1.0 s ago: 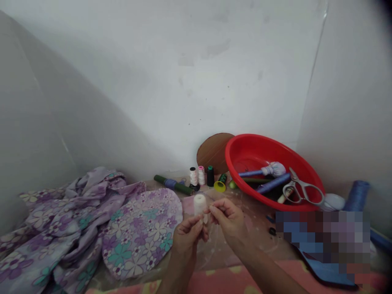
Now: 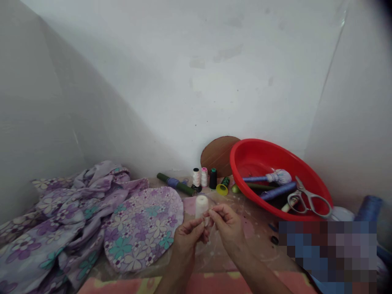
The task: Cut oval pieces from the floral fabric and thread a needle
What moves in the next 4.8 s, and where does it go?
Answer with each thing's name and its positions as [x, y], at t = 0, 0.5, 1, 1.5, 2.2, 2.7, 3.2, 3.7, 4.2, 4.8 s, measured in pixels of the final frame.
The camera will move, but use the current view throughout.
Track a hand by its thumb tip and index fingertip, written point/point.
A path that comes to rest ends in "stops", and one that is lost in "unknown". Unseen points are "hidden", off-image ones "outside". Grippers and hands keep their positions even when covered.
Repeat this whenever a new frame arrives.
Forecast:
sewing needle: [208, 213] [208, 213] [207, 215] [206, 216] [206, 217] [213, 189] hidden hidden hidden hidden
left hand: [204, 225]/[206, 223] [204, 225]/[205, 224] [204, 225]/[205, 224] [203, 226]/[204, 227] [203, 226]/[204, 226] [208, 230]/[207, 230] [212, 233]/[212, 235] stops
right hand: [210, 210]/[212, 215] [211, 210]/[211, 216] [210, 211]/[209, 217] [208, 212]/[208, 219] [208, 212]/[208, 218] [215, 188]/[214, 191] unknown

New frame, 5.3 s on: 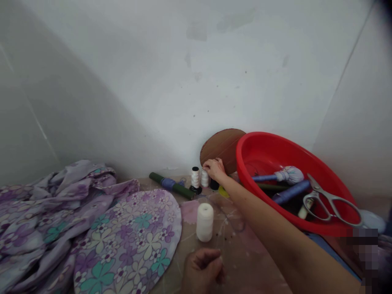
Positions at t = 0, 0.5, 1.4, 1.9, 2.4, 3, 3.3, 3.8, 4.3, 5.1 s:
sewing needle: hidden hidden hidden hidden hidden [227, 248] [227, 252] [230, 270] stops
left hand: [223, 256]/[221, 257] [222, 256]/[219, 255] [233, 270]/[227, 260] [237, 276]/[232, 268] [236, 279]/[231, 268] [233, 276]/[228, 267] [231, 273]/[226, 265] [233, 274]/[229, 268] [233, 273]/[229, 269] [238, 277]/[233, 277]
right hand: [205, 167]/[203, 169] [205, 166]/[202, 164] [298, 243]/[292, 240] unknown

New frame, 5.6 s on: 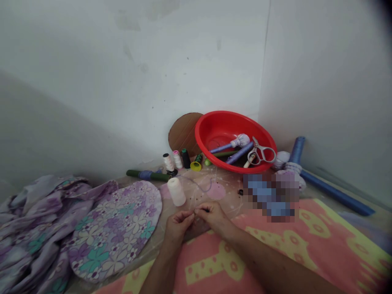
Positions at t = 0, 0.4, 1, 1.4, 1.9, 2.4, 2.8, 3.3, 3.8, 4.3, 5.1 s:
large white thread spool with pink core: [176, 192] [176, 192] [176, 192] [176, 192] [176, 192] [176, 192] [176, 192] [176, 191] [176, 193] [175, 211] [184, 199]
sewing needle: [194, 214] [194, 214] [195, 214] hidden hidden hidden [203, 199] [209, 196] [207, 199] [203, 208] [201, 219]
left hand: [196, 216]/[195, 217] [197, 216]/[195, 217] [197, 216]/[195, 218] [197, 217]/[196, 217] [198, 218]/[196, 218] [199, 219]/[198, 220] [177, 207]/[179, 210] [178, 197]/[168, 189] [172, 185]/[172, 184] [170, 193]/[180, 197] [180, 199]/[181, 199]
right hand: [196, 211]/[195, 219] [196, 211]/[194, 218] [196, 211]/[196, 219] [198, 213]/[195, 213] [195, 213]/[197, 216] [196, 212]/[198, 216] [204, 197]/[205, 205] [208, 192]/[209, 200] [206, 193]/[207, 200] [203, 202]/[202, 207] [200, 209]/[201, 214]

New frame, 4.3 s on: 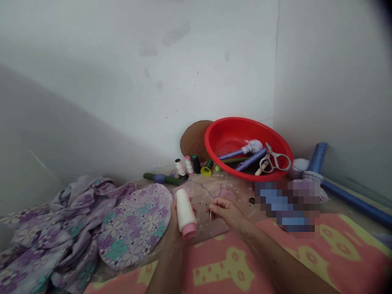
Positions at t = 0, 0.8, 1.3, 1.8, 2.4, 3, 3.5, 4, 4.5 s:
large white thread spool with pink core: [186, 213] [192, 203] [195, 199] [196, 198] [198, 196] [191, 214] [190, 217] [193, 216] [190, 219]
sewing needle: [211, 212] [208, 222] hidden hidden hidden hidden hidden hidden hidden
left hand: [180, 196]/[190, 200] [189, 202]/[190, 202] [186, 204]/[186, 214] [187, 205]/[188, 213] [185, 203]/[185, 206] [183, 212]/[182, 200] [173, 202]/[177, 207] [178, 214]/[175, 213] [168, 204]/[166, 208]
right hand: [210, 206]/[209, 211] [208, 213]/[208, 218] [213, 205]/[212, 210] [212, 205]/[212, 211] [216, 201]/[213, 204] [208, 217]/[209, 221] stops

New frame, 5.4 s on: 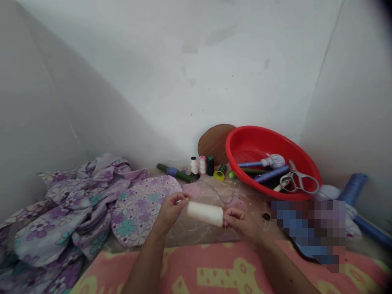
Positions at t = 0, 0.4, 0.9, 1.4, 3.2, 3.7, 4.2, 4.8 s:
large white thread spool with pink core: [206, 214] [210, 208] [214, 201] [209, 206] [225, 186] stops
white thread strand: [190, 199] [180, 198] hidden hidden hidden [211, 204] [220, 218] [219, 222]
left hand: [188, 200]/[185, 204] [172, 192]/[169, 198] [158, 187]/[154, 196] [178, 152]/[176, 157] [171, 161]/[168, 167] [210, 203]/[204, 211] [215, 219]/[213, 226] [211, 222]/[208, 229]
right hand: [225, 218]/[227, 224] [230, 213]/[231, 219] [228, 210]/[229, 216] [223, 219]/[220, 222] [225, 207]/[226, 212] [235, 201]/[233, 205] [229, 220]/[230, 225] [227, 218]/[227, 222]

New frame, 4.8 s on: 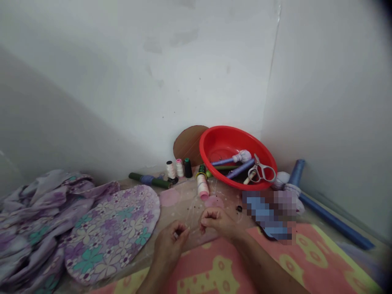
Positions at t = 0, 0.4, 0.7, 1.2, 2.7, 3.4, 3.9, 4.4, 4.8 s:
sewing needle: hidden hidden hidden hidden [201, 213] [194, 221] [194, 222] stops
left hand: [187, 229]/[185, 238] [187, 229]/[185, 236] [188, 230]/[186, 239] [189, 236]/[187, 218] [185, 227]/[188, 232] [186, 227]/[188, 227] [187, 228]/[189, 227] [189, 229]/[190, 229] [190, 228]/[191, 230]
right hand: [202, 222]/[202, 226] [199, 234]/[201, 237] [199, 228]/[201, 233] [201, 228]/[202, 233] [203, 212]/[201, 218] [196, 218]/[195, 225] [196, 219]/[195, 224] [195, 221]/[193, 225] [194, 222]/[192, 225]

